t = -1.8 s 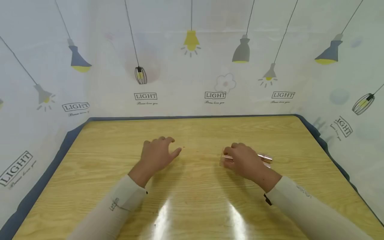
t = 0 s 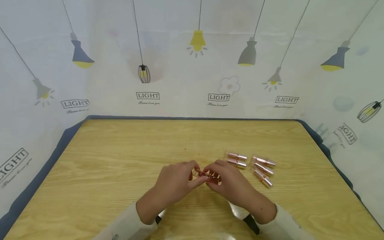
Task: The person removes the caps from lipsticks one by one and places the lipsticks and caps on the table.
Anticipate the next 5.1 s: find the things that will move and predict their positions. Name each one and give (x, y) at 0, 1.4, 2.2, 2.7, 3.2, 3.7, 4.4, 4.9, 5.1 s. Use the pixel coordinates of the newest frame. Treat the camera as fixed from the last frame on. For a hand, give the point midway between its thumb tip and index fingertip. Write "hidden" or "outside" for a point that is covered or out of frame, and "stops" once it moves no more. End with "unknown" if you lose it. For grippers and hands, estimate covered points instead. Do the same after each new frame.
rose-gold lipstick with red tip: (207, 176) (204, 176) (204, 177) (204, 177) (205, 177) (208, 176) (214, 173) (218, 173) (218, 175)
right hand: (204, 176) (205, 179) (205, 179) (205, 179) (206, 179) (209, 177) (214, 175) stops

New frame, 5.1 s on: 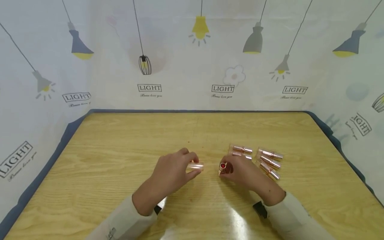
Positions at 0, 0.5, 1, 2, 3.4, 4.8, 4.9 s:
rose-gold lipstick with red tip: (245, 157) (245, 157) (245, 157) (245, 157) (237, 155) (220, 164) (216, 167)
clear pink lipstick cap: (235, 154) (235, 154) (235, 154) (235, 154) (231, 153) (213, 163) (209, 166)
right hand: (219, 171) (220, 171) (220, 172) (220, 171) (238, 155) (221, 166) (217, 169)

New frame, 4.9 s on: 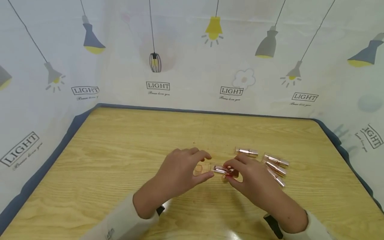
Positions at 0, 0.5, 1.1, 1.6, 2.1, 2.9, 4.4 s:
rose-gold lipstick with red tip: (225, 171) (217, 172) (218, 171) (219, 172) (219, 173) (218, 174) (218, 176)
clear pink lipstick cap: (217, 169) (209, 170) (209, 170) (210, 171) (210, 172) (209, 173) (209, 175)
left hand: (211, 165) (212, 170) (212, 171) (211, 170) (211, 172) (211, 174) (210, 176)

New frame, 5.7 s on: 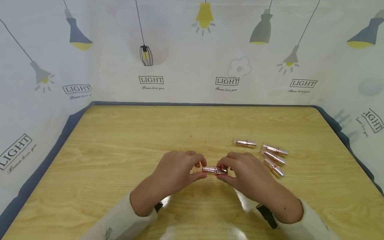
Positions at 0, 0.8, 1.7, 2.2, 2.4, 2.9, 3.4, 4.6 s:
rose-gold lipstick with red tip: (215, 170) (220, 169) (224, 178) (224, 176) (224, 176) (226, 177) stops
clear pink lipstick cap: (204, 169) (200, 167) (200, 166) (200, 167) (200, 167) (200, 172) (197, 172) (193, 176)
left hand: (205, 171) (198, 166) (198, 165) (198, 167) (198, 168) (197, 172) (196, 175) (193, 176)
right hand: (217, 172) (223, 170) (225, 178) (224, 177) (224, 177) (225, 179) (238, 170) (246, 144)

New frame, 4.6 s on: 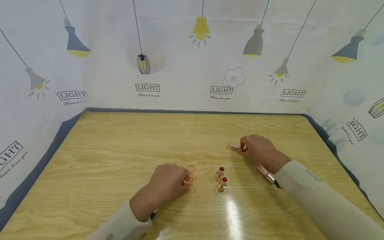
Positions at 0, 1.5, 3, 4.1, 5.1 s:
rose-gold lipstick with red tip: (240, 149) (223, 162) (206, 172) (207, 173) (218, 163)
clear pink lipstick cap: (232, 146) (215, 159) (197, 171) (197, 172) (195, 165)
left hand: (189, 183) (193, 166) (200, 172) (201, 173) (196, 165)
right hand: (240, 151) (223, 163) (206, 172) (208, 173) (219, 164)

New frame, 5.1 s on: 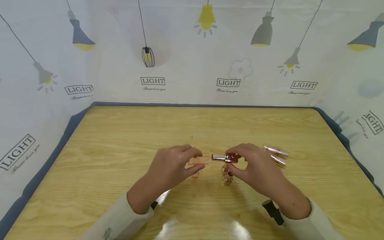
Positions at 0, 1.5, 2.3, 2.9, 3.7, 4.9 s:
rose-gold lipstick with red tip: (224, 158) (229, 148) (226, 154) stops
clear pink lipstick cap: (201, 160) hidden (198, 159) (197, 149) (195, 147) (193, 154)
right hand: (225, 159) (228, 151) (224, 157) (226, 154) (242, 161) (262, 157)

